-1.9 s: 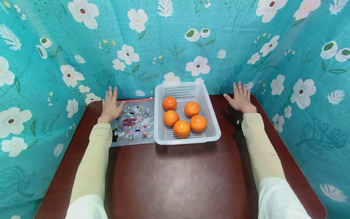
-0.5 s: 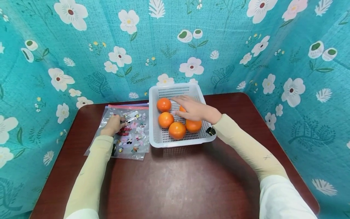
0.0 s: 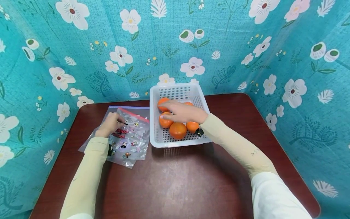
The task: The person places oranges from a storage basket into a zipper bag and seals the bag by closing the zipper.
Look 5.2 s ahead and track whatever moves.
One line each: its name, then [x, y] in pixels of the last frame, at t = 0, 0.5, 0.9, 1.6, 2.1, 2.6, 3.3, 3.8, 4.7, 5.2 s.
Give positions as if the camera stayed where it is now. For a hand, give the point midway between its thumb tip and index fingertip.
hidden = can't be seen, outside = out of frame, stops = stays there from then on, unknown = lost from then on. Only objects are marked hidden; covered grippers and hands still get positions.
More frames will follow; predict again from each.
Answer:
clear cartoon-print bag with red zipper: [118, 135] [120, 126] [122, 118] [122, 113] [127, 117] [128, 121] [129, 122] [128, 123] [129, 123] [131, 124]
left hand: [127, 124] [122, 112] [127, 108] [131, 107] [135, 105] [141, 104] [134, 101] [126, 99] [123, 99] [131, 101]
right hand: [162, 112] [151, 109] [148, 102] [146, 104] [141, 107] [141, 108] [144, 108] [150, 107] [157, 112] [152, 112]

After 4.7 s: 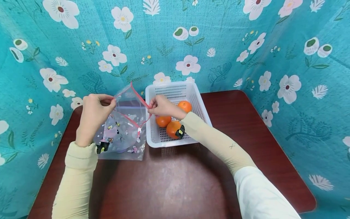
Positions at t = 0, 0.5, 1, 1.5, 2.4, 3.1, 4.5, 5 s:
orange: [174, 130] [174, 130] [174, 130] [174, 130] [174, 130] [174, 130] [173, 128] [169, 123]
left hand: [118, 99] [125, 101] [121, 101] [123, 102] [125, 103] stops
right hand: [153, 112] [147, 112] [155, 111] [154, 113] [157, 113] [173, 128] [173, 128] [170, 124]

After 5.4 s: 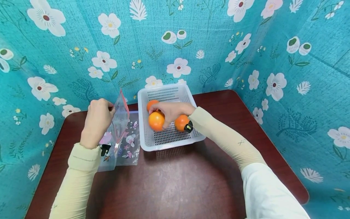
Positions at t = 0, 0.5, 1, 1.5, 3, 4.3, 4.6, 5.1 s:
orange: [157, 121] [148, 112] [136, 100] [129, 101] [135, 108] [116, 134] [118, 146] [118, 146]
left hand: [117, 109] [118, 108] [120, 110] [121, 109] [119, 104] [112, 98] [108, 97] [105, 97]
right hand: [158, 122] [149, 112] [137, 99] [130, 100] [135, 109] [135, 108] [140, 104] [151, 103]

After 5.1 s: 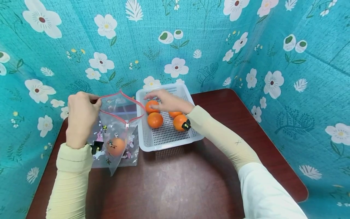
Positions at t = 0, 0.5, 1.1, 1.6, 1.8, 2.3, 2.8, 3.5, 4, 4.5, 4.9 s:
orange: [155, 120] [155, 120] [156, 122] [157, 123] [158, 124] [161, 125] [159, 123] [158, 114] [153, 109] [153, 104] [152, 100]
right hand: [149, 104] [154, 119] [155, 123] [157, 125] [158, 125] [161, 127] [160, 125] [159, 115] [155, 109] [154, 103] [154, 100]

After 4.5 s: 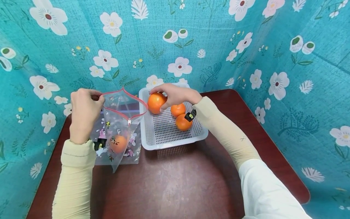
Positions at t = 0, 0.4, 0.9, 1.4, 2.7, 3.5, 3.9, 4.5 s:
orange: [157, 102] [156, 99] [155, 96] [150, 94] [137, 98] [133, 106] [134, 108] [113, 131]
right hand: [158, 102] [157, 99] [156, 96] [152, 93] [139, 97] [134, 105] stops

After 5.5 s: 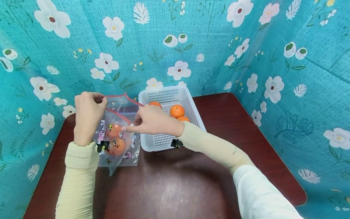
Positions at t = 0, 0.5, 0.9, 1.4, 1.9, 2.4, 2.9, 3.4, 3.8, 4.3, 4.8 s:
clear cartoon-print bag with red zipper: [116, 131] [117, 132] [117, 131] [115, 129] [113, 127] [114, 126] [114, 126] [112, 125] [106, 125] [102, 126] [99, 124]
orange: [117, 147] [118, 148] [120, 147] [124, 145] [125, 141] [128, 138] [128, 137] [125, 138] [119, 140] [119, 138] [115, 136]
orange: [114, 131] [114, 133] [116, 134] [116, 133] [115, 131] [115, 131] [116, 131] [111, 135] [100, 142] [99, 144] [96, 142]
left hand: [107, 97] [104, 97] [99, 97] [97, 98] [94, 95] [120, 100] [115, 102] [101, 100] [88, 103] [85, 108] [80, 107]
right hand: [136, 131] [134, 124] [131, 117] [128, 111] [126, 107] [124, 104] [124, 101] [122, 96] [122, 92] stops

